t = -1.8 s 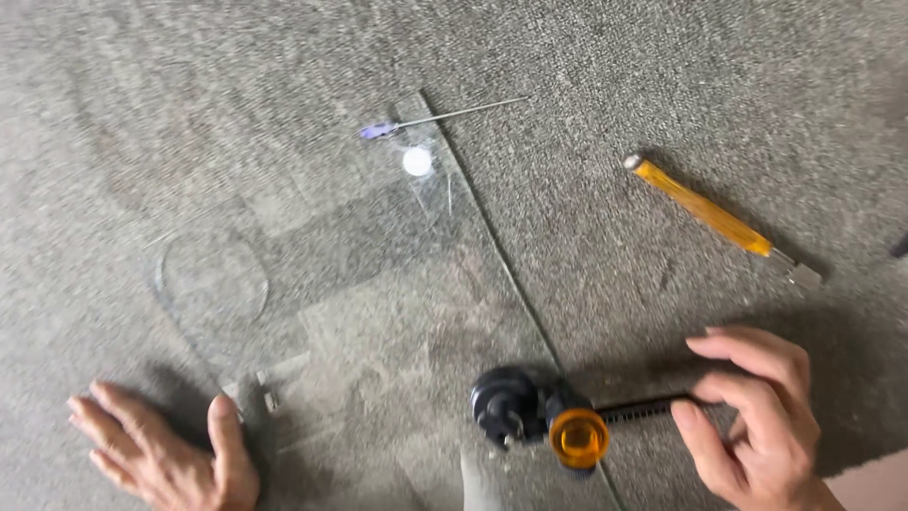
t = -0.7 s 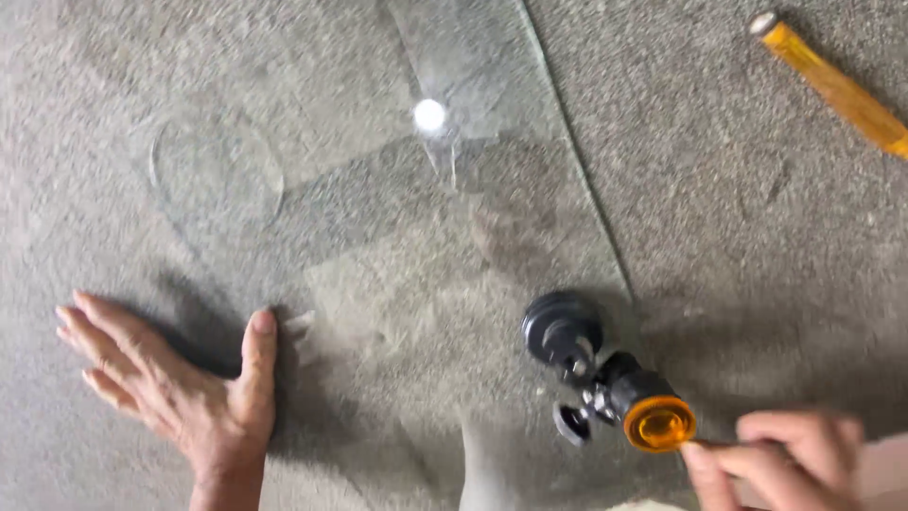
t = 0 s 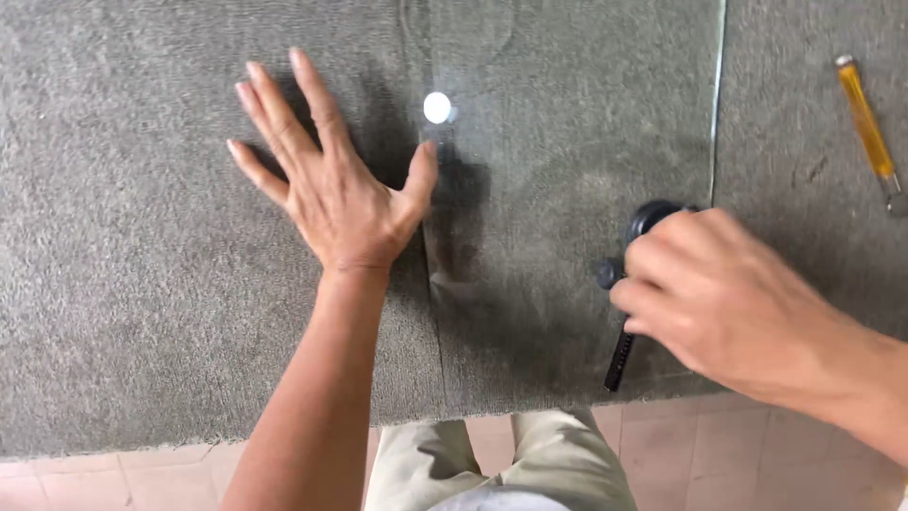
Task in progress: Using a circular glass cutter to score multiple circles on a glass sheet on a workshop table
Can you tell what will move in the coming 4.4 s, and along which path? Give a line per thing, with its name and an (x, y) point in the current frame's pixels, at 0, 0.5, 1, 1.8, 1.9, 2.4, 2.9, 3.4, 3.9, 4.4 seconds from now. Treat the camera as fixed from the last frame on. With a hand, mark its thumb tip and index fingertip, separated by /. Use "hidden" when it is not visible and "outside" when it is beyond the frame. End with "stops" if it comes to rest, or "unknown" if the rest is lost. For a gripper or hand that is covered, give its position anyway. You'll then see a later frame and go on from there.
black circular glass cutter with orange knob: (636, 263) (651, 240) (644, 219) (711, 231) (710, 234) (737, 255) (701, 260) (711, 254) (731, 361) (706, 359)
yellow-handled pen glass cutter: (870, 131) (870, 131) (870, 131) (870, 131) (870, 131) (870, 131) (870, 131) (870, 131) (849, 146) (783, 250)
left hand: (433, 137)/(297, 63) (439, 139)/(297, 63) (432, 141)/(288, 68) (437, 132)/(291, 54) (436, 133)/(291, 54) (646, 275)/(637, 165) (665, 267)/(660, 198) (650, 262)/(666, 194) (704, 378)/(698, 341) (677, 375)/(674, 345)
right hand: (632, 325)/(646, 304) (573, 302)/(589, 311) (577, 205)/(632, 96) (753, 234)/(839, 208) (744, 246)/(835, 222) (789, 254)/(847, 218) (673, 245)/(685, 219) (696, 256)/(712, 237) (868, 175)/(890, 182) (824, 271)/(818, 250)

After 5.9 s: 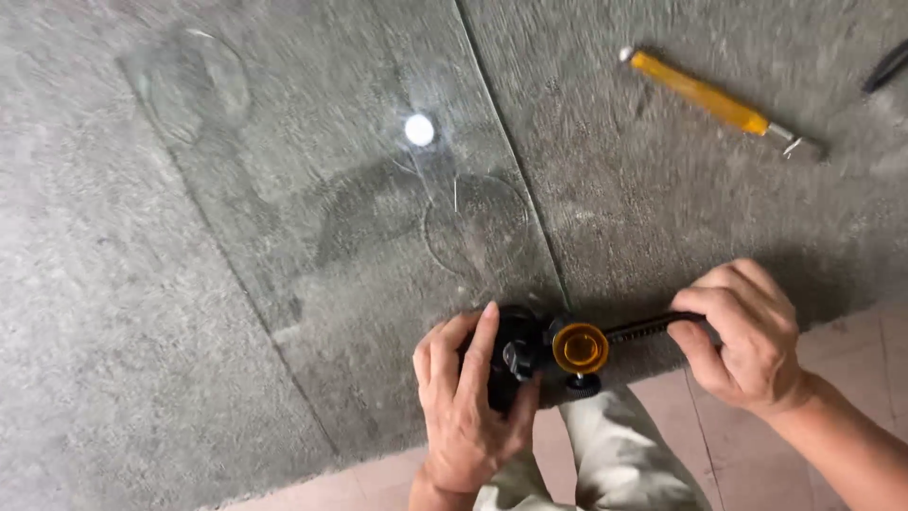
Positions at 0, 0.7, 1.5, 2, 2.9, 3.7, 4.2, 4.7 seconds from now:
black circular glass cutter with orange knob: (565, 349) (563, 356) (566, 351) (573, 351) (576, 347) (568, 351) (567, 325) (510, 358)
left hand: (533, 371)/(491, 310) (532, 363)/(489, 314) (541, 371)/(492, 315) (555, 368)/(497, 307) (520, 373)/(496, 304) (515, 360)/(504, 311) (527, 372)/(502, 307) (514, 362)/(502, 309)
right hand: (676, 328)/(678, 306) (688, 324)/(680, 312) (688, 318)/(681, 311) (685, 311)/(680, 302) (687, 309)/(683, 303) (689, 311)/(678, 310) (664, 263)/(667, 266) (481, 406)/(496, 362)

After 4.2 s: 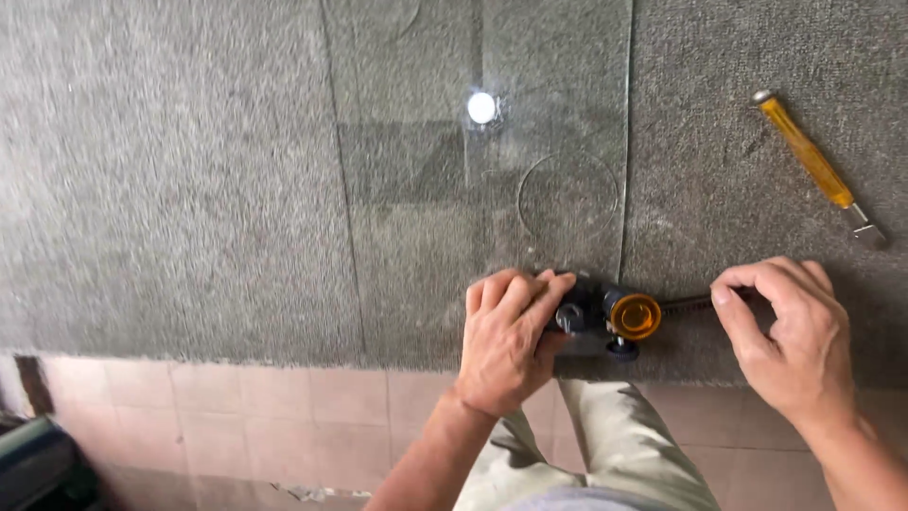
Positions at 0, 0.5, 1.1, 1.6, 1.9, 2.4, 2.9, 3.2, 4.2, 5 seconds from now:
black circular glass cutter with orange knob: (619, 312) (579, 313) (572, 316) (601, 332) (612, 317) stops
thin metal swab with purple tip: outside outside outside outside outside (639, 46) (635, 173) (633, 239) (546, 331) (592, 374)
left hand: (578, 336)/(570, 277) (567, 325)/(572, 278) (575, 329)/(564, 280) (585, 345)/(567, 298) (329, 222)/(247, 199) (309, 180)/(225, 169) (318, 185)/(230, 176) (314, 186)/(226, 175) (313, 181)/(217, 170) (320, 182)/(223, 167)
right hand: (721, 289)/(722, 293) (549, 342)/(568, 314) (550, 311)/(581, 321) (558, 287)/(599, 307) (747, 268)/(753, 272) (698, 303)/(711, 282) unknown

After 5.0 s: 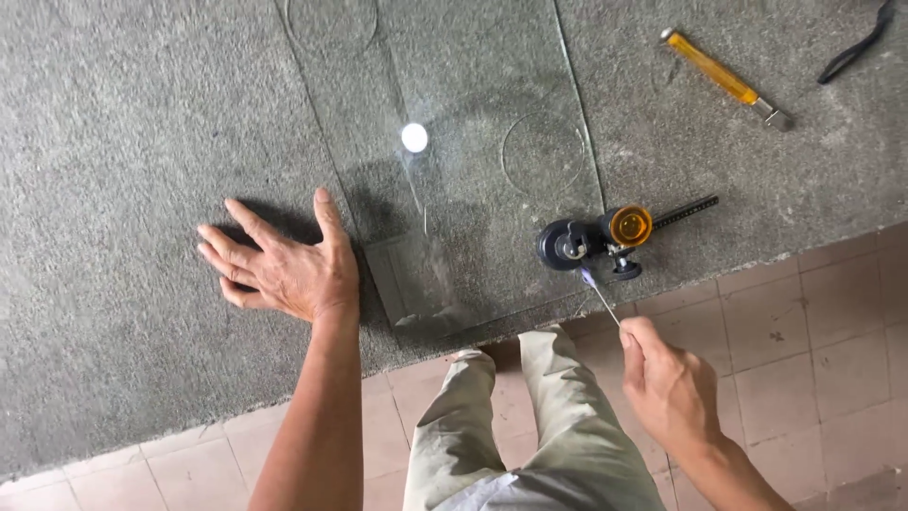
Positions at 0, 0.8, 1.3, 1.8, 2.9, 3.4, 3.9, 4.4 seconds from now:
black circular glass cutter with orange knob: (607, 237) (607, 237) (607, 237) (617, 231) (588, 282) (515, 281) (502, 291) (504, 262)
thin metal swab with purple tip: (606, 302) (591, 50) (536, 53) stops
right hand: (632, 337)/(624, 339) (627, 61)/(629, 75) (674, 128)/(678, 124) (694, 228)/(698, 212) (618, 335)/(617, 348) (534, 310)/(548, 284) (488, 285)/(494, 299) (466, 299)/(478, 309)

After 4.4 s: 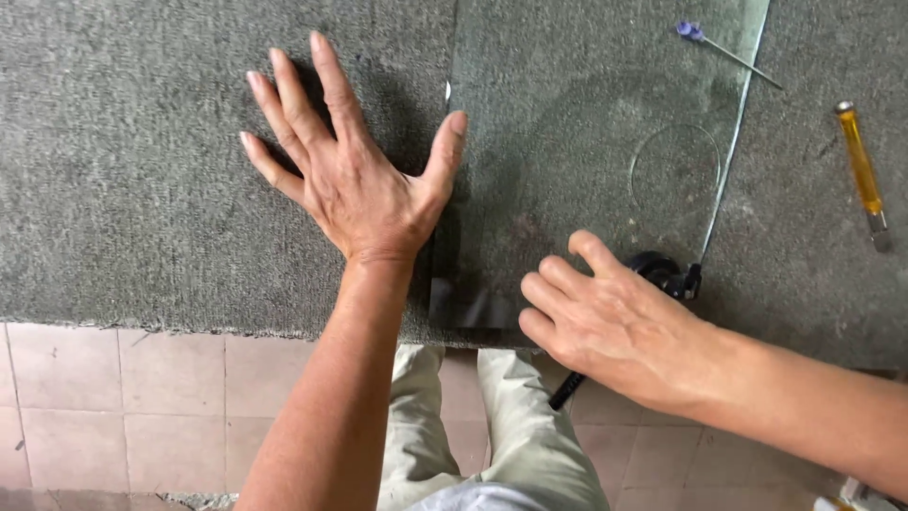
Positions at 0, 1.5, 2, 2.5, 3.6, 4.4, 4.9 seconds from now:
black circular glass cutter with orange knob: (645, 291) (689, 294) (670, 302) (682, 290) (535, 390) (597, 166) (539, 83)
yellow-handled pen glass cutter: (863, 173) (863, 173) (863, 173) (863, 173) (698, 292) (853, 178) (853, 178)
left hand: (462, 114)/(316, 46) (561, 215)/(490, 107) (675, 311)/(680, 254) (684, 318)/(697, 268) (561, 426)/(513, 394) (619, 181)/(642, 128) (521, 60)/outside
right hand: (551, 308)/(558, 324) (769, 298)/(810, 279) (670, 291)/(678, 269) (784, 251)/(812, 248) (738, 296)/(765, 298) (679, 195)/(674, 173) (635, 123)/(630, 123)

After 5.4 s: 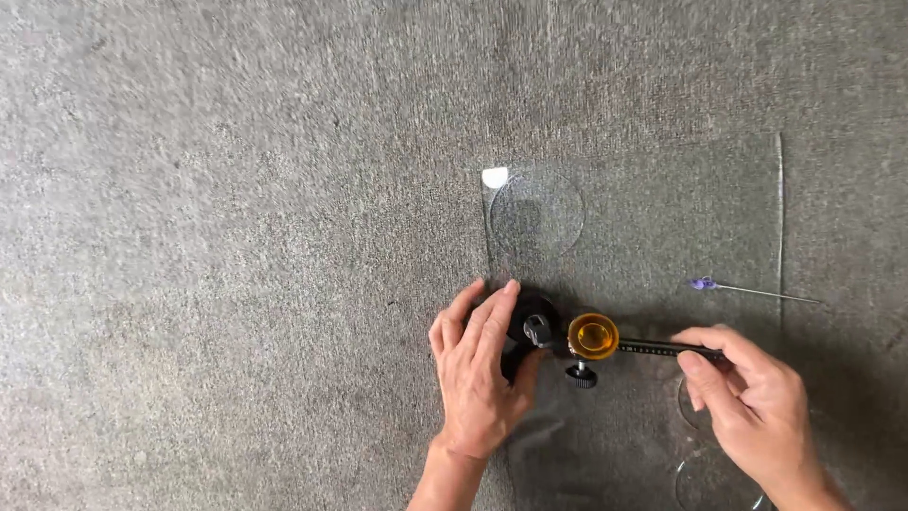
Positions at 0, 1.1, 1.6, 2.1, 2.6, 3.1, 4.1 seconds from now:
black circular glass cutter with orange knob: (579, 341) (585, 288) (564, 290) (531, 310) (569, 284) (594, 288) (611, 324)
left hand: (545, 346)/(513, 286) (523, 334)/(520, 300) (523, 339)/(513, 312) (498, 345)/(511, 340) (529, 340)/(516, 329) (554, 336)/(525, 298) (549, 343)/(529, 295)
right hand: (686, 358)/(675, 348) (586, 168)/(580, 147) (514, 185)/(499, 164) (431, 273)/(408, 262) (507, 180)/(497, 166) (610, 179)/(608, 170) (721, 280)/(720, 280)

